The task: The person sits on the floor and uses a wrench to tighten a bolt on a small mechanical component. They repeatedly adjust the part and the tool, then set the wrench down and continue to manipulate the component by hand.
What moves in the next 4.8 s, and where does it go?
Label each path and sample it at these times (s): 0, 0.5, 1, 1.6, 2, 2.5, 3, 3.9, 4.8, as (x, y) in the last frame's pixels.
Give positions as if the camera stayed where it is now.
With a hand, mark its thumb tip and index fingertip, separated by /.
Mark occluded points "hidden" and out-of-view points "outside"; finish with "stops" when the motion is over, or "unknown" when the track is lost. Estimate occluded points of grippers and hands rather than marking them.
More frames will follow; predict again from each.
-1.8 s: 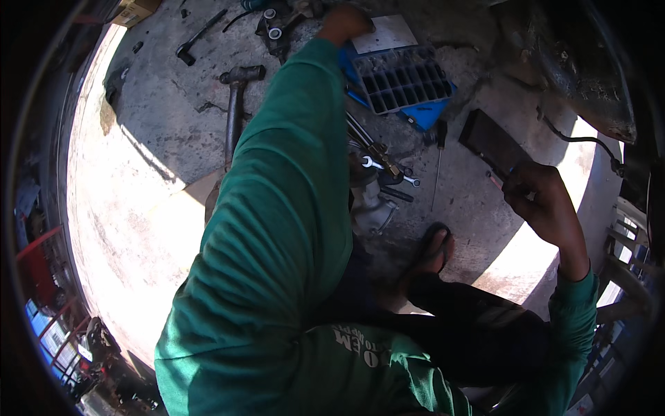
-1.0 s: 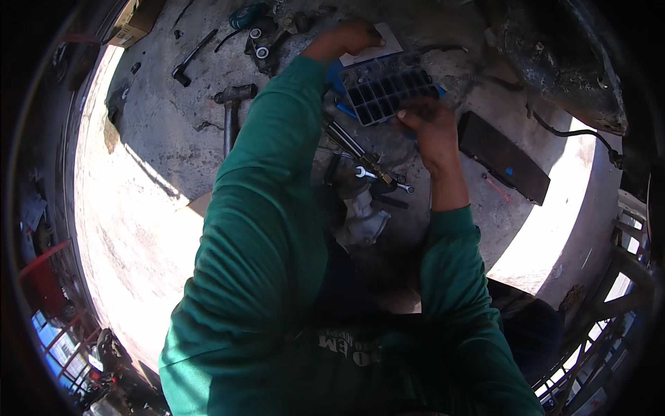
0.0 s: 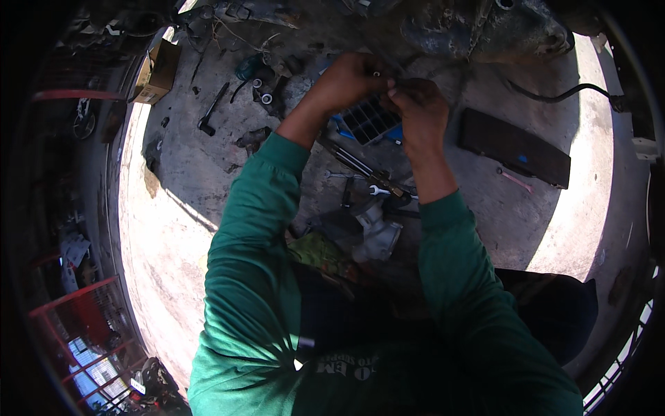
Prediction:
small dark cylindrical metal part: (389, 89) (379, 92) (386, 92) (386, 91) (390, 90) (393, 94) (395, 93) (403, 84) (396, 94)
left hand: (392, 82)/(390, 81) (381, 84)/(381, 82) (385, 84)/(385, 84) (377, 78)/(387, 77) (383, 78)/(387, 74) (394, 85)/(391, 80) (394, 84)/(391, 82) (397, 78)/(399, 72) (384, 86)/(390, 81)
right hand: (394, 88)/(403, 82) (384, 91)/(389, 85) (390, 92)/(393, 85) (394, 92)/(396, 86) (397, 92)/(400, 86) (398, 94)/(399, 89) (397, 93)/(399, 87) (409, 85)/(410, 83) (403, 88)/(402, 85)

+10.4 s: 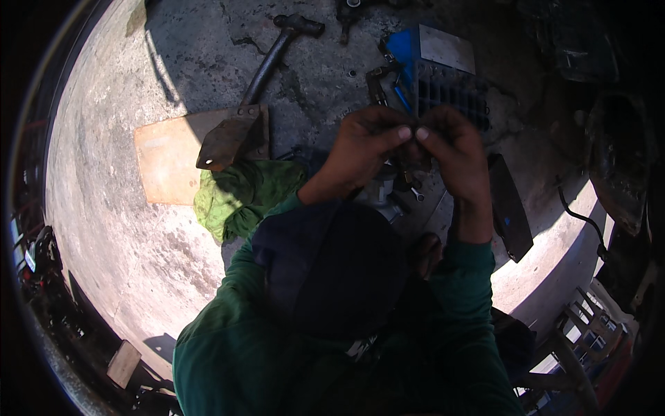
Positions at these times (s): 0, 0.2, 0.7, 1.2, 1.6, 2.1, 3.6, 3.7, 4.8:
small dark cylindrical metal part: (414, 133) (413, 132) (407, 129) (403, 127) (381, 122) hidden (474, 31) (479, 32) (487, 19)
left hand: (403, 130)/(406, 125) (403, 128)/(406, 124) (396, 122)/(398, 116) (394, 120)/(397, 115) (373, 107)/(383, 106) (290, 40)/(285, 29) (468, 18)/(454, 13) (472, 19)/(458, 14) (489, 25)/(475, 16)
right hand: (420, 130)/(422, 128) (422, 126)/(422, 119) (418, 128)/(418, 120) (415, 130)/(411, 117) (392, 134)/(386, 111) (317, 49)/(314, 41) (492, 36)/(486, 20) (496, 38)/(490, 21) (496, 29)/(489, 17)

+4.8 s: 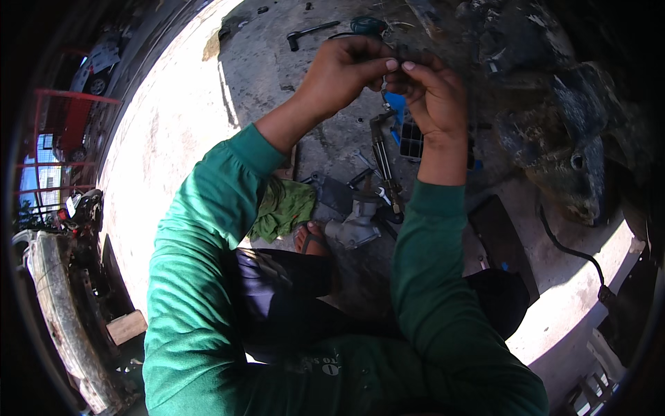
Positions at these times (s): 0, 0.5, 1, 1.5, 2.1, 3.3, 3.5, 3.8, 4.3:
small dark cylindrical metal part: (400, 60) (399, 61) (393, 68) (389, 71) (381, 62) (383, 60) (381, 60) stops
left hand: (394, 64)/(393, 61) (393, 63)/(392, 58) (385, 70)/(384, 65) (382, 71)/(381, 68) (373, 55)/(379, 56) (375, 50)/(377, 52) stops
right hand: (411, 65)/(405, 57) (410, 64)/(405, 56) (402, 68)/(397, 62) (398, 71)/(397, 67) (388, 59)/(389, 54) (390, 59)/(388, 48) stops

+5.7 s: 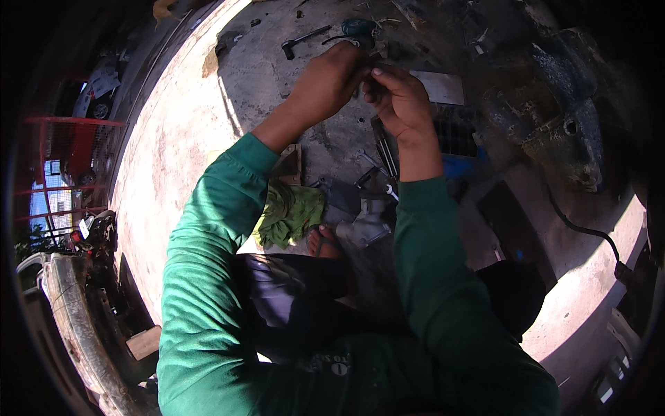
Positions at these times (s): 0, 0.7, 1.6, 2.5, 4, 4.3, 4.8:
small dark cylindrical metal part: (370, 75) (367, 95) (365, 98) hidden hidden hidden (437, 124)
left hand: (365, 72)/(364, 63) (361, 89)/(360, 83) (358, 86)/(360, 76) (409, 92)/(406, 98) (406, 110)/(401, 107) (397, 89)/(400, 93) (401, 93)/(406, 90)
right hand: (378, 69)/(370, 69) (374, 88)/(368, 89) (374, 88)/(368, 88) (426, 94)/(432, 93) (436, 124)/(441, 126) (436, 122)/(438, 125) (436, 118)/(437, 122)

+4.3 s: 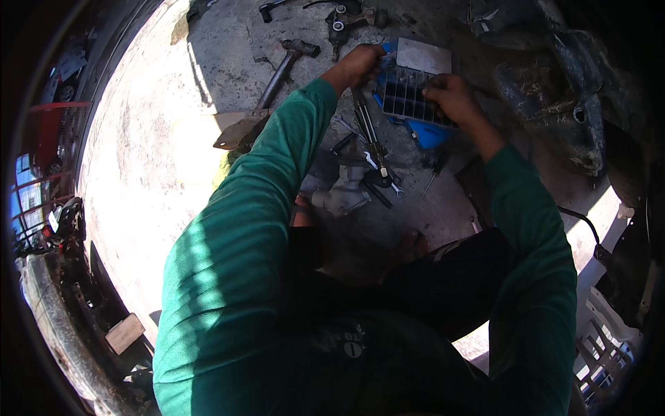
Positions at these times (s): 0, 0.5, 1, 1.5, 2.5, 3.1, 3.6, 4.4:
small dark cylindrical metal part: hidden (424, 92) (455, 185) hidden hidden hidden hidden hidden
small clear plastic packet: (386, 56) (390, 65) (442, 177) (446, 196) (444, 192) (433, 193) (434, 191) (443, 184)
left hand: (382, 56)/(384, 60) (386, 60)/(391, 58) (437, 172)/(443, 169) (438, 194)/(442, 188) (439, 188)/(441, 189) (432, 193)/(431, 193) (431, 168)/(420, 170) (439, 179)/(437, 178)
right hand: (423, 91)/(424, 94) (424, 87)/(424, 91) (462, 184)/(456, 183) (455, 202)/(453, 198) (439, 198)/(439, 196) (437, 196)/(435, 192) (451, 199)/(450, 193) (449, 195)/(444, 186)

